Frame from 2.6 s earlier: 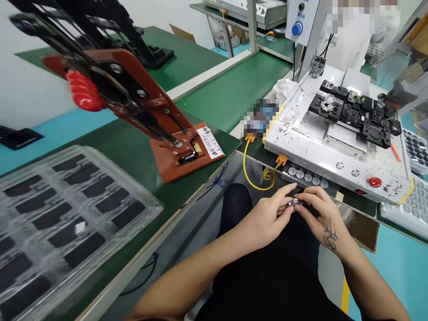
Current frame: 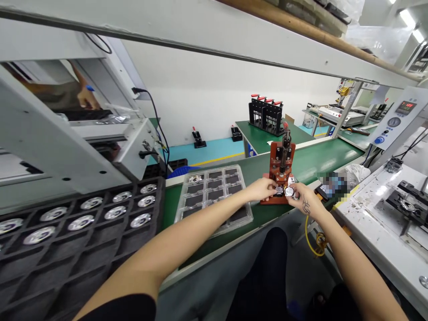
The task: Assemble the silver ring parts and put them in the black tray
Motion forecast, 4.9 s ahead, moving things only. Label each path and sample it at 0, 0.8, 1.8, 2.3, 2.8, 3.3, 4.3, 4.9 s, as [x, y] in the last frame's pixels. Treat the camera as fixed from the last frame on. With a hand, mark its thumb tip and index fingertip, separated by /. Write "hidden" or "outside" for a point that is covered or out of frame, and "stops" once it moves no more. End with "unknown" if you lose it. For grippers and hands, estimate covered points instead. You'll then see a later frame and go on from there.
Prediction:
silver ring watch case: [289, 191] [279, 190] stops
silver ring watch case: [279, 190] [249, 183] [52, 218] [55, 242] [111, 232] hidden hidden hidden
silver ring watch case: [196, 178] [196, 178] [196, 178] [196, 178] [196, 178] [197, 179] [385, 242] outside
red toggle press handle: [286, 127] [286, 127] hidden [286, 162] [289, 160] stops
left hand: [277, 193]/[277, 192] [253, 188]/[254, 182] [71, 222]/[54, 207] [70, 238]/[65, 243] [160, 201]/[157, 198] [203, 172]/[200, 169] [383, 249]/[387, 255] [401, 205]/[404, 195]
right hand: [290, 198]/[289, 190] [277, 193]/[277, 187] [300, 150]/[298, 151] [293, 169]/[282, 169] [309, 210]/[301, 197] [329, 240]/[325, 229] [374, 249]/[377, 232] outside

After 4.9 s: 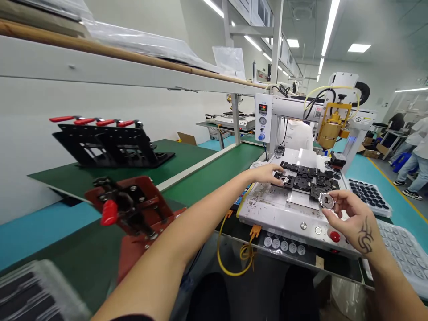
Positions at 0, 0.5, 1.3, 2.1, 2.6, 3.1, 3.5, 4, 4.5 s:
silver ring watch case: [326, 202] [296, 180] [284, 178] [289, 165] stops
silver ring watch case: [284, 179] [279, 166] [247, 184] [276, 266] [295, 273] [294, 270] [297, 260] [280, 260] [270, 264]
round silver back cover: hidden hidden hidden hidden [305, 261] [319, 267] [331, 274] [307, 266] [297, 271]
left hand: [282, 184]/[285, 174] [283, 174]/[283, 166] [254, 192]/[254, 180] [279, 279]/[281, 258] [295, 291]/[300, 274] [294, 286]/[300, 271] [297, 274]/[301, 261] [286, 281]/[282, 258] [275, 269]/[282, 257]
right hand: [324, 209]/[327, 197] [293, 184]/[298, 180] [281, 179]/[283, 180] [331, 251]/[332, 250] [308, 264]/[304, 254] [314, 294]/[307, 292] [333, 271]/[331, 265] [306, 263]/[310, 266] [298, 264]/[303, 278]

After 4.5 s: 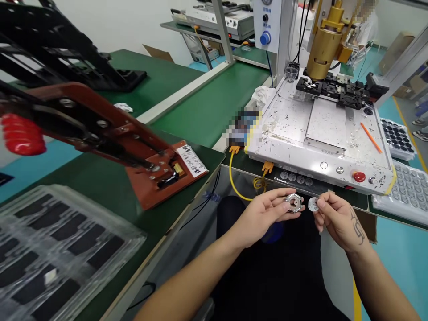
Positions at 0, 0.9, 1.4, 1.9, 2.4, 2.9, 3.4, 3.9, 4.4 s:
silver ring watch case: [294, 203] [291, 207] [290, 208] [290, 208] [283, 200] [279, 205] [264, 210] [207, 177] [179, 170]
round silver back cover: [314, 204] [294, 209] [293, 210] [291, 209] [284, 199] [281, 204] [268, 206] [226, 168] [192, 165]
red toggle press handle: [22, 136] [22, 136] [22, 136] [22, 136] [22, 136] [22, 136] [22, 136] [11, 137] outside
left hand: [294, 203]/[297, 191] [291, 207]/[300, 194] [292, 209]/[300, 196] [290, 213]/[295, 191] [286, 205]/[285, 200] [284, 208]/[282, 207] [272, 207]/[271, 206] [35, 115]/[32, 165] [44, 146]/[63, 156]
right hand: [317, 200]/[319, 209] [298, 204]/[302, 213] [298, 206]/[302, 213] [295, 207]/[297, 205] [286, 200]/[286, 198] [282, 206]/[284, 203] [273, 217]/[261, 198] [222, 180]/[218, 160] [191, 174]/[187, 162]

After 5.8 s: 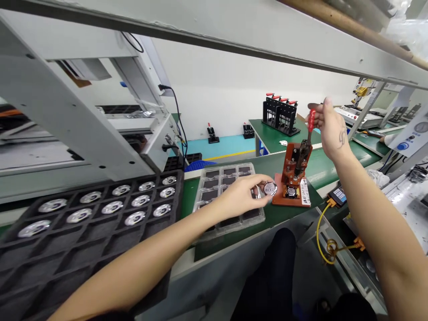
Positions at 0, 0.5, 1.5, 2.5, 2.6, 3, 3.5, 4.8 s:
silver ring watch case: [270, 189] [280, 204] [310, 227] [320, 235] [320, 234] [323, 236] stops
red toggle press handle: [312, 119] [304, 161] [309, 164] stops
left hand: [268, 196]/[272, 185] [277, 213]/[283, 200] [313, 241]/[317, 221] [324, 258]/[327, 226] [326, 260]/[327, 226] [328, 259]/[331, 228] [330, 263]/[331, 230] [334, 262]/[336, 231]
right hand: [332, 108]/[304, 114] [307, 175]/[297, 165] [321, 230]/[315, 223] [332, 238]/[326, 231] [332, 237]/[326, 231] [337, 239]/[328, 232] stops

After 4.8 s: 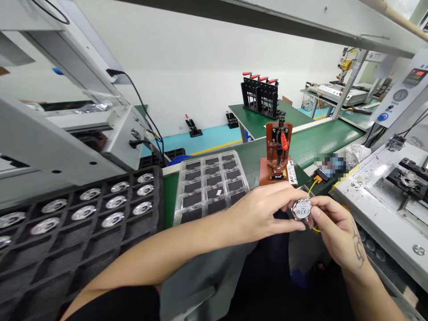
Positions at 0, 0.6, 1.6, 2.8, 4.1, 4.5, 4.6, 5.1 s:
silver ring watch case: [302, 209] [302, 206] [318, 198] [320, 201] [142, 205] [57, 241] [73, 236] hidden
left hand: [307, 229]/[311, 201] [310, 228]/[306, 197] [318, 200]/[305, 199] [322, 204]/[308, 202] [143, 209]/[145, 207] [75, 234]/[67, 237] [89, 232]/[81, 232] [139, 209]/[138, 210]
right hand: [313, 210]/[306, 205] [306, 213]/[303, 201] [327, 200]/[323, 194] [329, 202]/[325, 195] [296, 231]/[296, 223] [283, 236]/[285, 232] [283, 240]/[285, 236] [304, 248]/[302, 247]

